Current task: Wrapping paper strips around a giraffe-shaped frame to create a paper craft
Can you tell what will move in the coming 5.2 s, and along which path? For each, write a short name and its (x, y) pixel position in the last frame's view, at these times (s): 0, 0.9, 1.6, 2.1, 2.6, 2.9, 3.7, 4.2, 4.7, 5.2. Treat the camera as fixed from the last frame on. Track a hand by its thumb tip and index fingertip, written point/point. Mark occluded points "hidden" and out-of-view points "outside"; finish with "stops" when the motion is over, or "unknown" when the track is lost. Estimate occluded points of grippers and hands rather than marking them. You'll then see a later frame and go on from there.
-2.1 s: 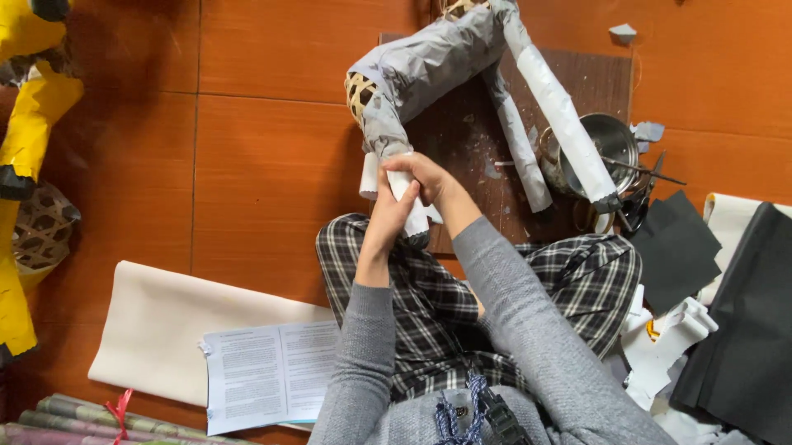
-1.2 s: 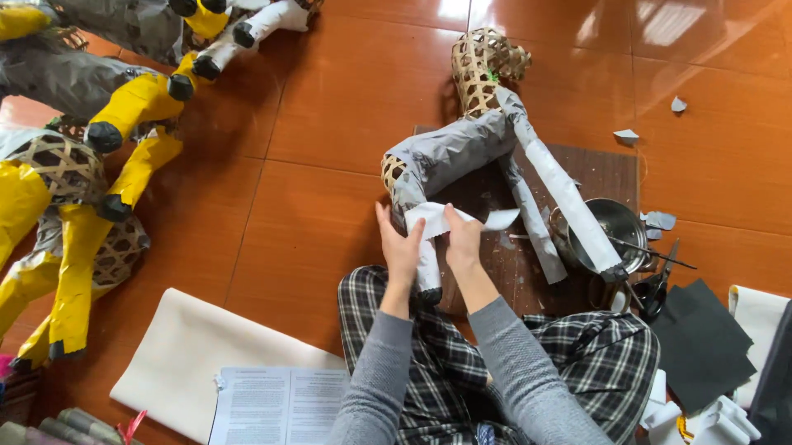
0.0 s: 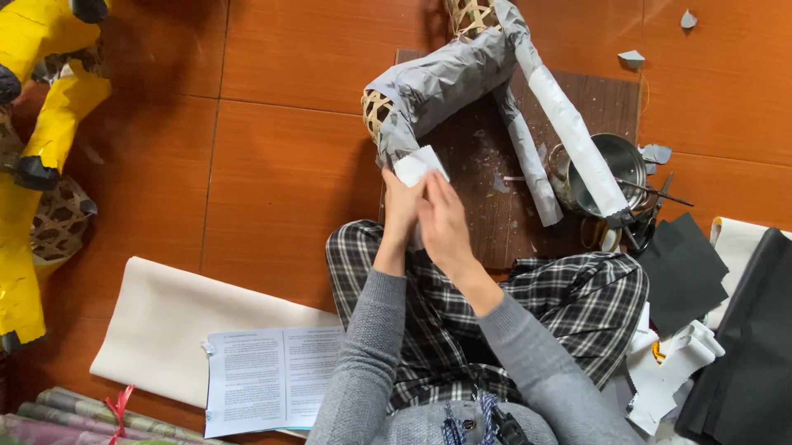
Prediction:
woven bamboo giraffe frame with white legs: (448, 84) (448, 83) (448, 86) (450, 86) (454, 88) (453, 72) (333, 92) (329, 83) stops
white serrated paper strip: (420, 166) (364, 165) (356, 128) (385, 118) (387, 123) (397, 126) hidden hidden hidden hidden
white serrated paper strip: hidden hidden hidden hidden hidden hidden hidden hidden (658, 331) (638, 327)
left hand: (435, 169)/(388, 164) (438, 188)/(377, 152) (366, 130)/(325, 109) (389, 136)/(389, 117) (389, 112)/(381, 89) (390, 156)/(338, 138) (369, 279)/(328, 239) (289, 288)/(295, 239) (417, 291)/(421, 295) (445, 295)/(448, 293)
right hand: (419, 200)/(428, 174) (392, 132)/(383, 152) (399, 146)/(391, 171) (415, 178)/(409, 174) (402, 189)/(405, 179) (417, 197)/(423, 167) (442, 282)/(439, 214) (465, 260)/(458, 215) (672, 328)/(674, 325) (656, 335)/(662, 325)

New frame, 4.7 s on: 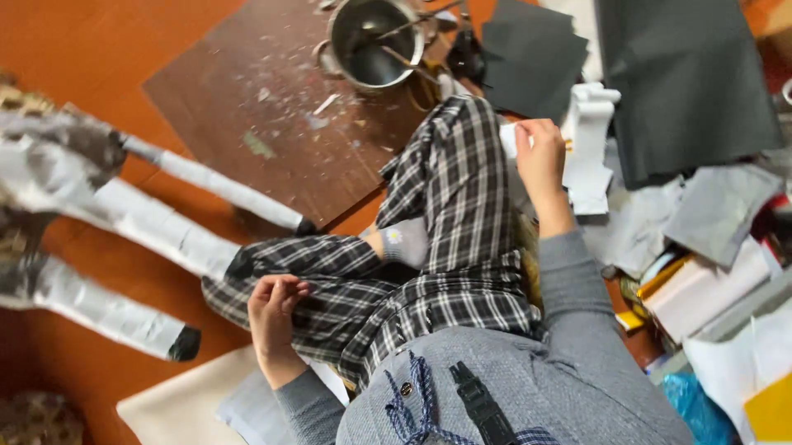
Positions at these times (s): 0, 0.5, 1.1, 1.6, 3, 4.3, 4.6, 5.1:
white serrated paper strip: (509, 140) (515, 141) (447, 172) (414, 216) (347, 235) (305, 200) (266, 128) (314, 135)
white serrated paper strip: hidden hidden hidden hidden hidden hidden (227, 91) (276, 153)
pair of wooden glue sticks: (408, 43) (408, 43) (408, 43) (408, 43) (408, 43) (408, 43) (408, 43) (386, 39)
left hand: (280, 280)/(288, 280) (282, 274)/(292, 267) (378, 217)/(363, 199) (338, 237)/(271, 217) (355, 233)/(350, 235) (296, 208)/(270, 189) (325, 181)/(274, 161) (313, 177)/(287, 162)
right hand: (516, 129)/(516, 125) (534, 136)/(530, 123) (389, 262)/(378, 228) (402, 203)/(402, 202) (350, 249)/(357, 241) (314, 212)/(309, 201) (259, 100)/(258, 92) (383, 24)/(404, 3)

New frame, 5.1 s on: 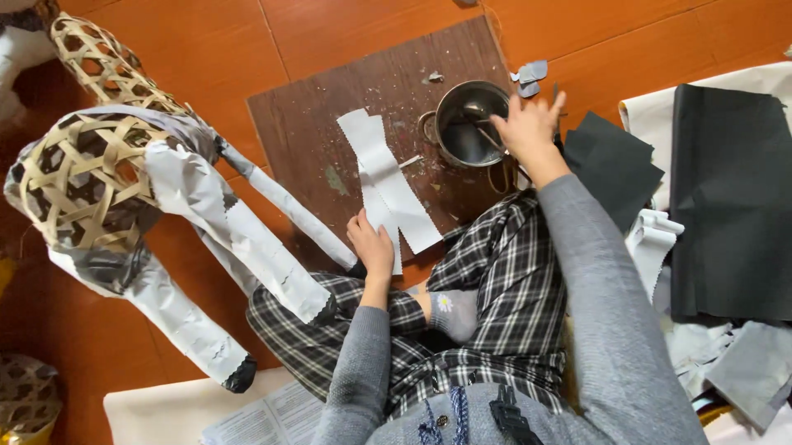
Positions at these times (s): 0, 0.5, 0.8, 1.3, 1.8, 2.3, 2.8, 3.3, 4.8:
white serrated paper strip: (396, 192) (396, 192) (392, 189) (392, 187) (390, 203) (382, 197) (384, 193) (379, 183) (388, 222)
pair of wooden glue sticks: (495, 133) (489, 148) (481, 148) (463, 174) (411, 209) (403, 156) (379, 149) (413, 255) (494, 178)
left hand: (381, 229)/(363, 210) (409, 232)/(394, 229) (416, 227)/(390, 218) (392, 228)/(385, 214) (398, 248)/(390, 235) (399, 242)/(389, 230) (397, 240)/(389, 239) (383, 226)/(390, 224) (407, 246)/(391, 221)
right hand: (492, 118)/(515, 105) (504, 167)/(507, 168) (493, 167)/(493, 156) (479, 205)/(464, 198) (440, 249)/(431, 221) (421, 210)/(419, 181) (403, 185)/(395, 159) (450, 302)/(436, 276) (419, 252)/(418, 249)

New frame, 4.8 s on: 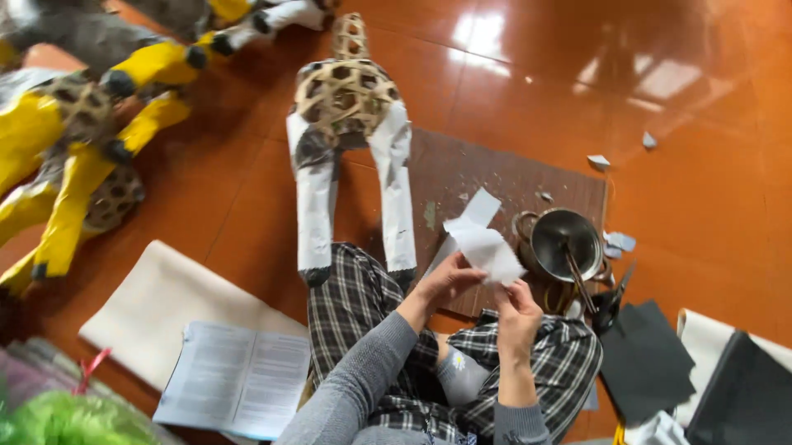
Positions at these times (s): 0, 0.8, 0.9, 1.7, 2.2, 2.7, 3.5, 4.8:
white serrated paper strip: (485, 250) (360, 323) (357, 273) (346, 149) (358, 160) (369, 162) (309, 143) (316, 153)
left hand: (488, 275)/(485, 252) (293, 327)/(296, 318) (291, 284)/(293, 296) (287, 159)/(283, 162) (322, 172)/(326, 163) (329, 153)/(334, 153) (281, 134)/(286, 138) (265, 142)/(277, 125)
right hand: (495, 285)/(495, 282) (412, 339)/(401, 339) (385, 277)/(383, 287) (369, 145)/(366, 145) (381, 168)/(385, 174) (373, 170)/(373, 181) (332, 169)/(321, 117) (325, 136)/(320, 109)

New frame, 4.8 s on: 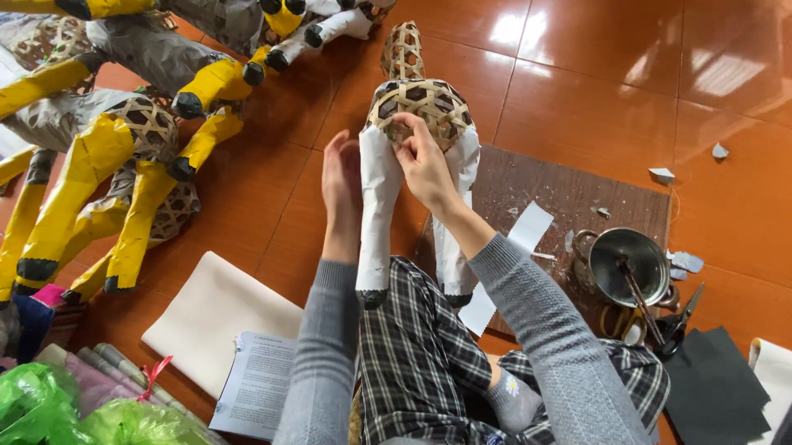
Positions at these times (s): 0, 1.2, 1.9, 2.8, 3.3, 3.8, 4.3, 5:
white serrated paper strip: (514, 253) (557, 261) (538, 261) (528, 251) (530, 252) (520, 249) (525, 249) (522, 270)
pair of wooden glue sticks: (639, 297) (638, 280) (617, 291) (556, 252) (563, 211) (521, 323) (537, 339) (553, 253)
left hand: (333, 151)/(344, 133) (489, 314)/(481, 281) (504, 314)/(497, 300) (486, 309)/(489, 296) (487, 315)/(494, 300) (491, 291)/(491, 291) (493, 285)/(494, 287) (494, 313)/(492, 313)
right hand: (395, 145)/(392, 118) (637, 297)/(634, 298) (612, 333)/(616, 312) (539, 287)/(546, 266) (547, 246)/(562, 227) (518, 381)/(525, 356) (535, 399)/(538, 371) (550, 287)/(557, 283)

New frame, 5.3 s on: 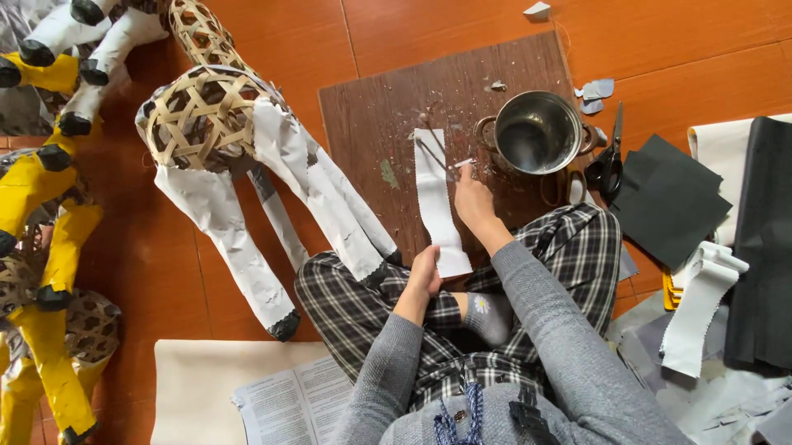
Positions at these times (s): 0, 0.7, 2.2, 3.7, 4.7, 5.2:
white serrated paper strip: (436, 204) (440, 212) (325, 140) (313, 188) (324, 144) (312, 156)
pair of wooden glue sticks: (438, 155) (460, 146) (533, 170) stops
left hand: (444, 247)/(444, 247) (452, 256)/(451, 250) (281, 188)/(310, 189) (286, 194)/(308, 180) (352, 181)/(328, 146) (351, 178)/(320, 144)
right hand: (460, 184)/(462, 175) (471, 181)/(477, 170) (333, 156)/(323, 147) (330, 219)/(312, 192) (329, 144)/(331, 145) (320, 125)/(321, 125)

